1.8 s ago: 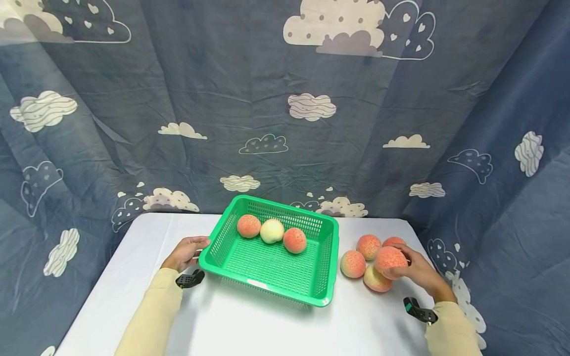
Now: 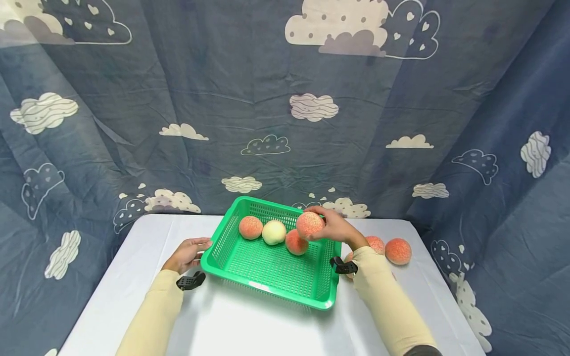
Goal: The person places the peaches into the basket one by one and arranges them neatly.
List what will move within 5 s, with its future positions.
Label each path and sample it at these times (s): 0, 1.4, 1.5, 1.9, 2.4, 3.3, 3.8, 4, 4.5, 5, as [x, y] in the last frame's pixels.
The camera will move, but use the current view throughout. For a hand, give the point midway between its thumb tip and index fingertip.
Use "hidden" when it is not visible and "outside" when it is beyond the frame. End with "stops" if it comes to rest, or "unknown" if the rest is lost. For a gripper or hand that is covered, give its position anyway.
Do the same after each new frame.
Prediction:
pink-orange peach: [310, 225] [261, 238] [258, 238] [249, 243] [246, 247] [242, 245] stops
right hand: [313, 223] [267, 236] [264, 236] [255, 240] [253, 244] [254, 241] [254, 239] [256, 238] [274, 238] [303, 236]

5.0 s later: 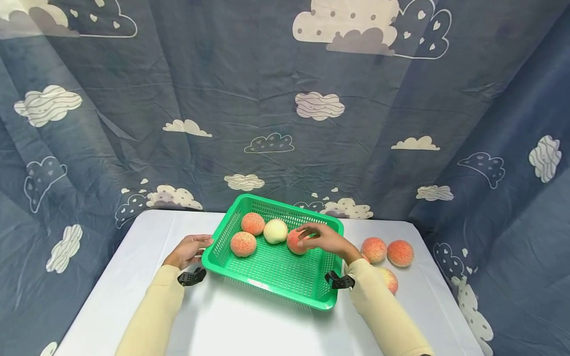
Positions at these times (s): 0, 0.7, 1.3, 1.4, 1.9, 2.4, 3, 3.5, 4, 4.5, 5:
yellow and pink peach: [387, 282] [387, 282] [387, 282] [387, 282] [384, 282] [381, 285] [382, 284] [386, 279] [379, 265] [365, 253] [344, 240]
right hand: [305, 236] [354, 239] [389, 261] [390, 264] [388, 274] [382, 277] [384, 278] [388, 271] [383, 258] [369, 246] [349, 234]

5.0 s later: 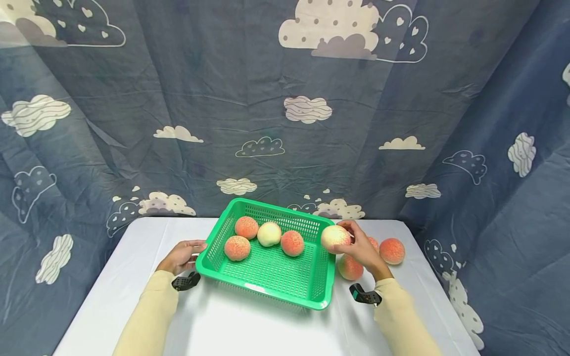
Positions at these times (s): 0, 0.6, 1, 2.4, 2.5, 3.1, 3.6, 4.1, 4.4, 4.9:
yellow and pink peach: [336, 239] [299, 234] [281, 238] [262, 253] stops
right hand: [341, 234] [305, 229] [285, 235] [268, 254] [267, 254] [265, 252] [279, 243] [303, 238] [317, 238] [345, 242]

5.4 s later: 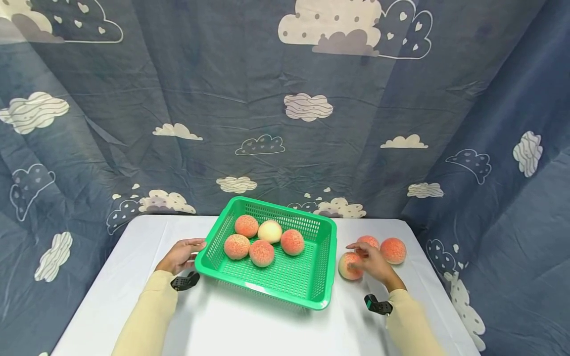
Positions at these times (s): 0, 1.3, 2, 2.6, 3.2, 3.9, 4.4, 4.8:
pink and cream peach: [351, 266] [350, 269] [355, 259] [350, 246] [322, 239] [290, 244] [284, 252] [286, 255]
right hand: [354, 255] [352, 264] [359, 253] [355, 241] [325, 235] [295, 242] [290, 251] [291, 255]

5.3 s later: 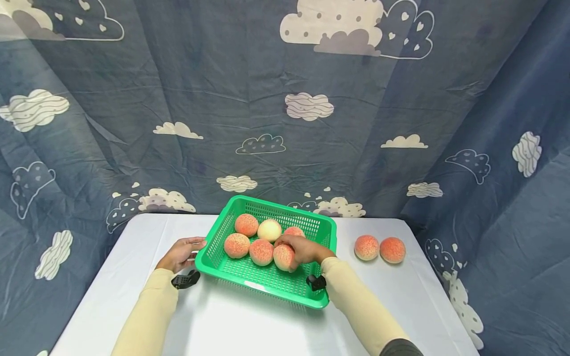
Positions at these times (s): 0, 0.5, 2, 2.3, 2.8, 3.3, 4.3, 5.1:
pink and cream peach: [366, 247] [366, 247] [366, 247] [366, 247] [366, 247] [365, 247] [358, 249] [356, 237]
right hand: [292, 258] [291, 262] [319, 239] [338, 231] [366, 233] [366, 243] [357, 244] [355, 231]

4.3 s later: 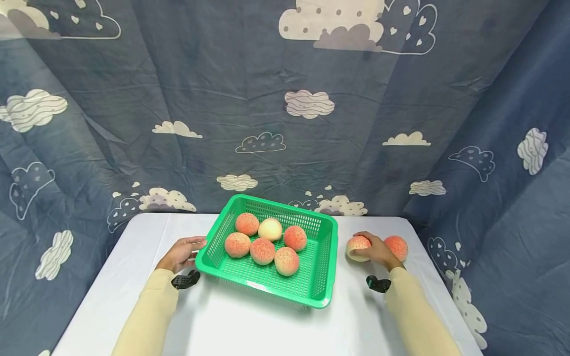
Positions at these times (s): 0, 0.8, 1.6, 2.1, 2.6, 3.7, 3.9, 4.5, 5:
pink and cream peach: [359, 248] [357, 237] [329, 232] [304, 230] [281, 235] [243, 263] stops
right hand: [359, 243] [356, 230] [329, 227] [304, 227] [280, 232] [246, 256] [248, 258] [254, 254] [274, 243]

